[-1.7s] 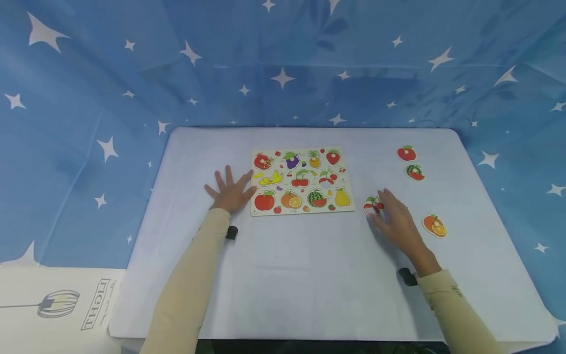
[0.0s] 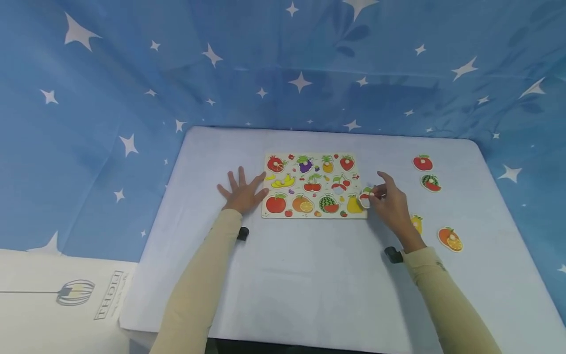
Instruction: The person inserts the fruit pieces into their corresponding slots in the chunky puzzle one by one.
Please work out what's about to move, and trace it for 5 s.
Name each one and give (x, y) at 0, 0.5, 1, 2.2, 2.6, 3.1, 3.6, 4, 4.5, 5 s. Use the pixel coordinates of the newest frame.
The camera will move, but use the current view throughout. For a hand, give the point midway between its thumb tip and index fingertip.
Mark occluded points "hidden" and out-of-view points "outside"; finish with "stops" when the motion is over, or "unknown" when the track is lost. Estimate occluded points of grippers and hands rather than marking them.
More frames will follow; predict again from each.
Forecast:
red and white radish puzzle piece: (367, 197) (345, 188) (339, 182) stops
red apple puzzle piece: (423, 163) (423, 163) (423, 163) (423, 163) (423, 163) (423, 163) (423, 163) (412, 165) (399, 165) (374, 165)
right hand: (379, 184) (356, 174) (345, 172) (361, 164) (392, 158) (419, 154) (424, 155) (424, 159) (414, 157) (386, 153)

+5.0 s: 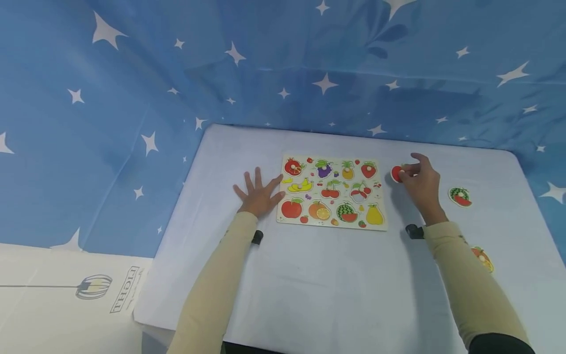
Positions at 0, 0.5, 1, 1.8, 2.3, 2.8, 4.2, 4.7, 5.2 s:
red apple puzzle piece: (400, 174) (362, 180) (318, 196) (288, 207) (287, 208) (292, 207) stops
right hand: (413, 161) (371, 167) (322, 184) (290, 196) (289, 195) (291, 198) (449, 221) (491, 240) (505, 255)

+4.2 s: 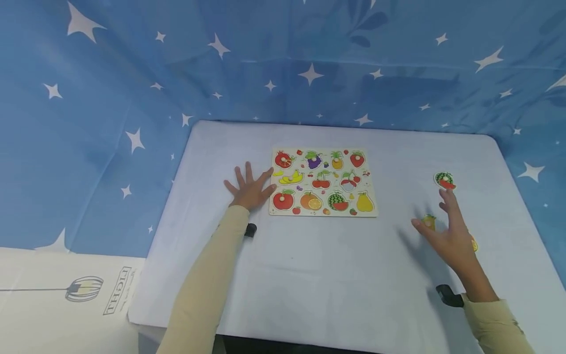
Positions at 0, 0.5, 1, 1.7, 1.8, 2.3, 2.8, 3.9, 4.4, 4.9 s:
orange fruit puzzle piece: (474, 244) (474, 244) (474, 244) (457, 236) (456, 237) (449, 226) (417, 204) (336, 198) (309, 201) (309, 201)
right hand: (434, 205) (475, 221) (488, 235) (473, 230) (474, 229) (467, 215) (429, 193) (342, 186) (312, 192) (308, 188)

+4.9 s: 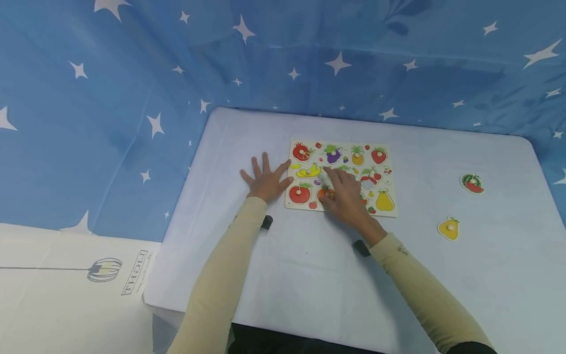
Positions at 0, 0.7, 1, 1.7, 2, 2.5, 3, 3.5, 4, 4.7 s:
watermelon puzzle piece: (472, 183) (472, 183) (472, 183) (472, 183) (472, 183) (467, 185) (460, 185) (432, 183) (396, 186) (362, 195)
right hand: (326, 183) (382, 176) (413, 176) (471, 173) (478, 175) (480, 180) (475, 176) (444, 173) (407, 175) (369, 185)

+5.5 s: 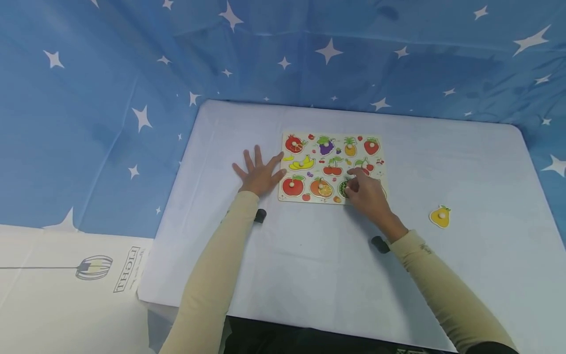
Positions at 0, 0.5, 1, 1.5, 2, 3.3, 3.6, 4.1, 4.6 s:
yellow pear puzzle piece: (440, 217) (440, 217) (440, 217) (440, 217) (440, 217) (414, 198) (399, 194) (382, 190) (376, 189)
right hand: (351, 181) (362, 175) (405, 176) (434, 188) (453, 201) (427, 196) (411, 193) (392, 189) (386, 192)

